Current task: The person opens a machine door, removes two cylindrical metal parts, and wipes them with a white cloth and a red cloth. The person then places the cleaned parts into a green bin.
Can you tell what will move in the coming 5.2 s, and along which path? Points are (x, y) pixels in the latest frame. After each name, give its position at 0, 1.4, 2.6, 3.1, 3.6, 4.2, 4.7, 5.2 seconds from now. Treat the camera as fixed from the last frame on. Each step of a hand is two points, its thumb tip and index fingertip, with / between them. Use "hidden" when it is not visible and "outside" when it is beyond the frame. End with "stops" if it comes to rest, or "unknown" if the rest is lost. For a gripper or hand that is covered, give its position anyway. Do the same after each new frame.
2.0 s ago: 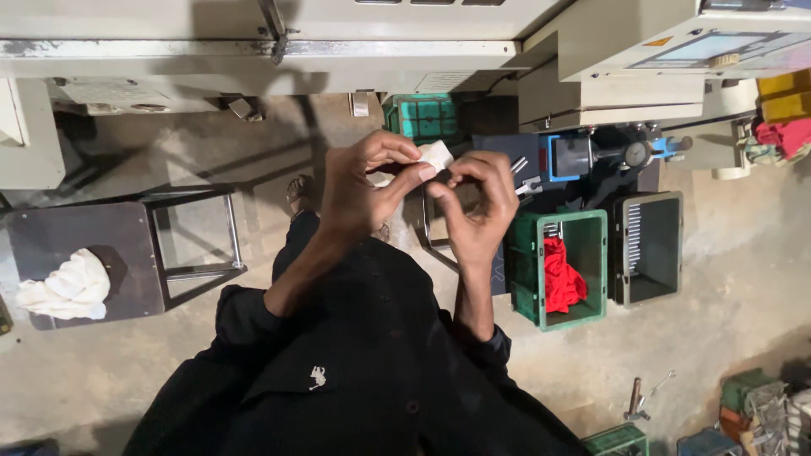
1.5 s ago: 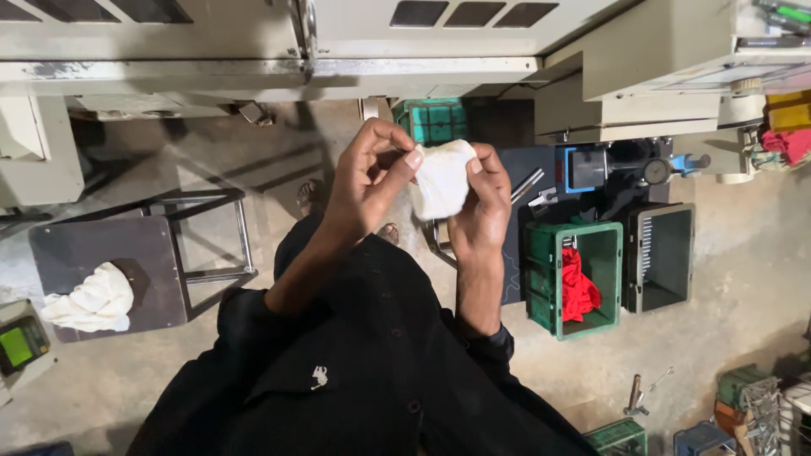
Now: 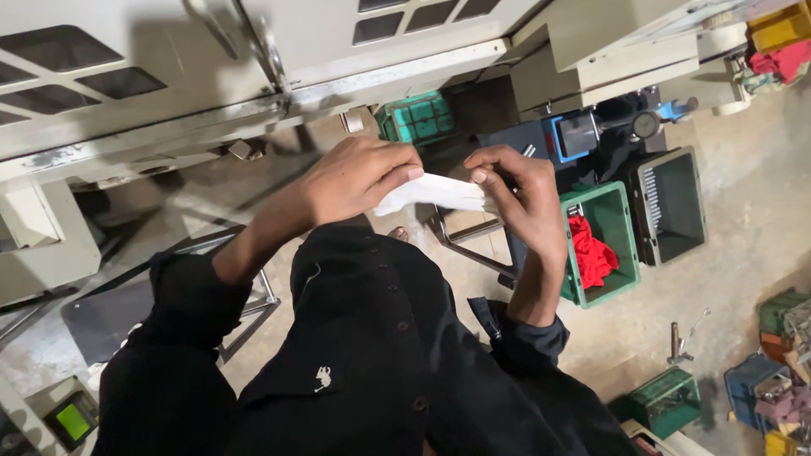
white cloth strip: (433, 193) (498, 178) (449, 214) (485, 209) (492, 204) (477, 201) (490, 195) (481, 180)
left hand: (418, 174)/(414, 172) (298, 119)/(315, 108) (463, 208)/(469, 168) (453, 208)/(451, 197) (473, 209)/(470, 185) (466, 200)/(471, 174) (471, 186)/(464, 174) (475, 178)/(475, 167)
right hand: (475, 174)/(472, 164) (641, 206)/(661, 208) (441, 236)/(470, 202) (498, 196)/(507, 185) (523, 186)/(515, 190) (472, 200)/(482, 186) (478, 194)/(486, 186) (484, 180)/(487, 173)

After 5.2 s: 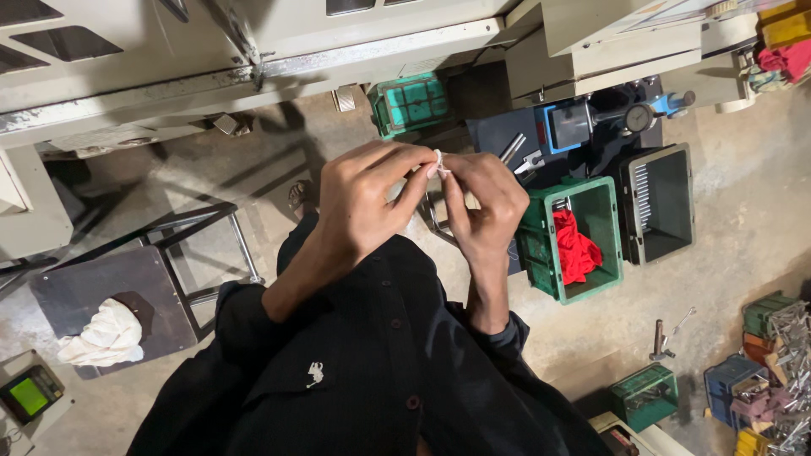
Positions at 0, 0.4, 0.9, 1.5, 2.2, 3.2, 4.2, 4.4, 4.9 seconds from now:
white cloth strip: (438, 167) (433, 173) (461, 214) (463, 196) (454, 183) (472, 163) (425, 165) (441, 171) (395, 169)
left hand: (431, 165)/(431, 153) (429, 169)/(422, 158) (320, 98)/(319, 99) (469, 178)/(464, 166) (461, 161)/(452, 156) (472, 135)/(461, 144) (418, 159)/(424, 144) (439, 170)/(439, 156) (391, 154)/(386, 144)
right hand: (444, 168)/(447, 160) (439, 172)/(444, 166) (537, 206)/(539, 204) (485, 184)/(492, 181) (456, 167)/(456, 167) (493, 152)/(487, 154) (431, 177)/(439, 155) (439, 181)/(448, 163) (407, 147)/(410, 137)

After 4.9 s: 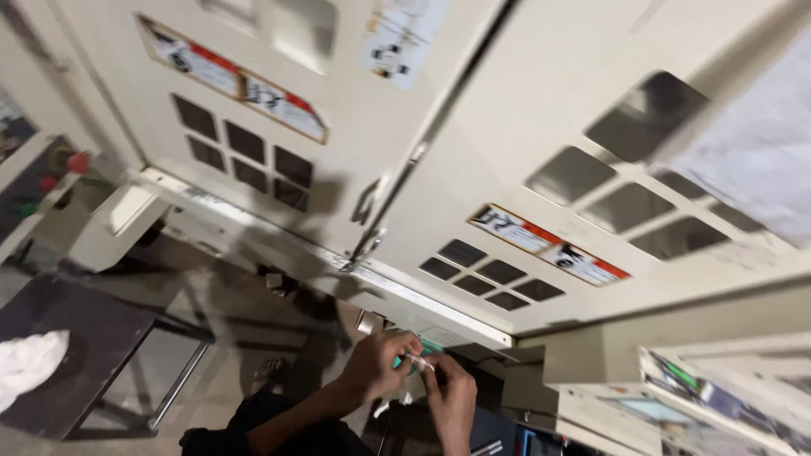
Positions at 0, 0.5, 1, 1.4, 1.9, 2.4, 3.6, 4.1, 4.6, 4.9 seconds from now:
white cloth strip: (408, 374) (356, 310) (333, 271) (265, 263) (227, 271) (274, 288) outside outside outside outside
left hand: (413, 360)/(414, 352) (348, 289)/(344, 285) (316, 255)/(319, 246) (238, 243)/(241, 237) (186, 260)/(185, 255) (235, 265)/(234, 269) outside outside (493, 442)/(495, 441) outside
right hand: (425, 364)/(430, 360) (353, 290)/(359, 290) (330, 253)/(331, 255) (263, 243)/(264, 236) (208, 256)/(210, 255) (247, 273)/(247, 271) outside outside outside outside/(540, 451)

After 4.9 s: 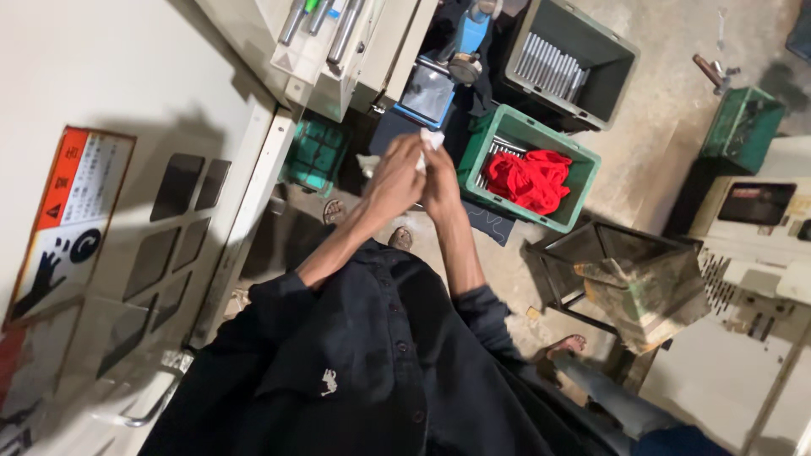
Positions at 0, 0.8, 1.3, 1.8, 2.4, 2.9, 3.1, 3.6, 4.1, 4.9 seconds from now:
white cloth strip: (421, 147) (402, 41) stops
cylindrical metal rod: (410, 155) (410, 155) (410, 157) (432, 218) (434, 183) (526, 208) (583, 216) (730, 255) (686, 266) (627, 280)
red cloth: (528, 179) (528, 179) (528, 179) (528, 179) (528, 179) (524, 170) (525, 169) (620, 243) (591, 265) (585, 157)
left hand: (421, 174)/(425, 144) (338, 188)/(335, 182) (363, 220)/(359, 213) (393, 209)/(390, 204) (437, 195)/(443, 194) (522, 220)/(515, 203) (572, 230)/(571, 208) (704, 264)/(708, 244) (590, 268)/(609, 244) (603, 267)/(565, 307)
right hand: (427, 144)/(418, 135) (396, 180)/(401, 175) (411, 179)/(422, 175) (455, 219)/(451, 214) (447, 217)/(448, 205) (511, 184)/(532, 176) (537, 174)/(546, 168) (620, 239)/(611, 212) (587, 268)/(586, 244) (578, 212)/(592, 209)

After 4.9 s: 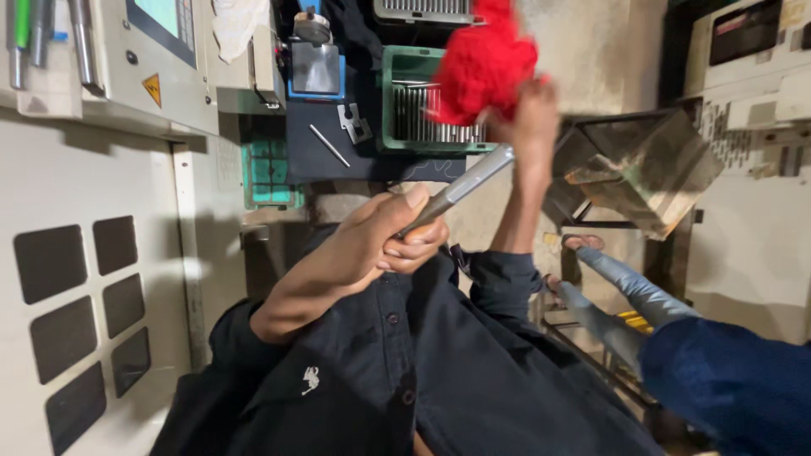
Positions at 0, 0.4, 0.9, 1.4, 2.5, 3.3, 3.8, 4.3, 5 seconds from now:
cylindrical metal rod: (456, 191) (468, 181) (471, 206) (477, 211) (416, 201) (390, 220) (351, 195) (355, 195) (353, 91)
red cloth: (484, 70) (449, 98) stops
left hand: (420, 189)/(409, 244) (431, 179)/(412, 239) (426, 200)/(413, 263) (432, 216)/(438, 268) (426, 160)/(431, 151) (387, 242)/(376, 216) (243, 156)/(297, 153) (288, 171)/(324, 166) (324, 230)/(334, 231)
right hand: (485, 131)/(498, 122) (498, 194)/(491, 163) (480, 214)/(463, 191) (484, 231)/(461, 198) (387, 213)/(388, 198) (363, 206)/(374, 190) (314, 212)/(320, 204) (334, 207)/(334, 203) (337, 83)/(342, 81)

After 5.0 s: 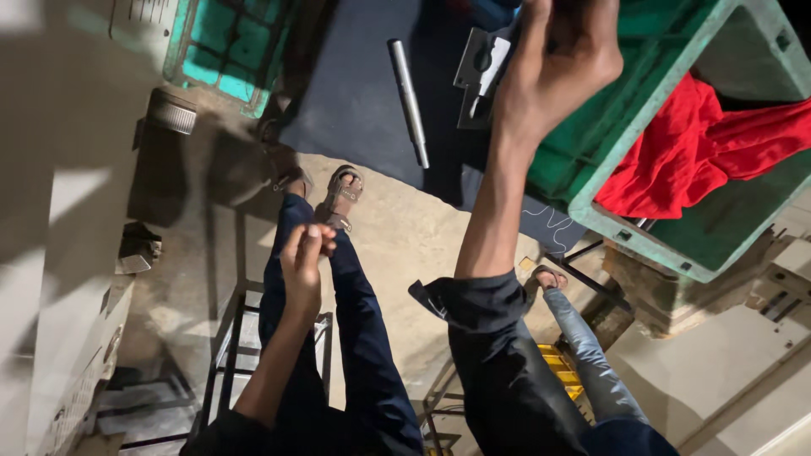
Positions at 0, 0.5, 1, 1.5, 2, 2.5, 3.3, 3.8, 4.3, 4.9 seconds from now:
cylindrical metal rod: (560, 25) outside outside outside outside (547, 40) (500, 70) stops
cylindrical metal rod: (408, 104) (408, 104) (408, 104) (408, 104) (408, 104) (408, 104) (411, 93) (422, 294) (690, 158) (733, 420)
red cloth: (684, 149) (684, 149) (684, 149) (684, 149) (684, 149) (684, 149) (684, 149) (684, 149) (684, 149) (654, 346)
left hand: (312, 230)/(327, 234) (322, 221)/(330, 224) (324, 218)/(332, 220) (323, 217)/(331, 220) (333, 215)/(337, 209) (337, 214)/(344, 211) (330, 204)/(338, 202) (346, 215)/(357, 212) (620, 290)/(630, 256) (682, 421)/(698, 338)
right hand: outside outside outside outside outside (502, 17)/(528, 11) (420, 133)/(429, 125) (424, 290)/(420, 297) (667, 177)/(687, 182) (722, 435)/(698, 410)

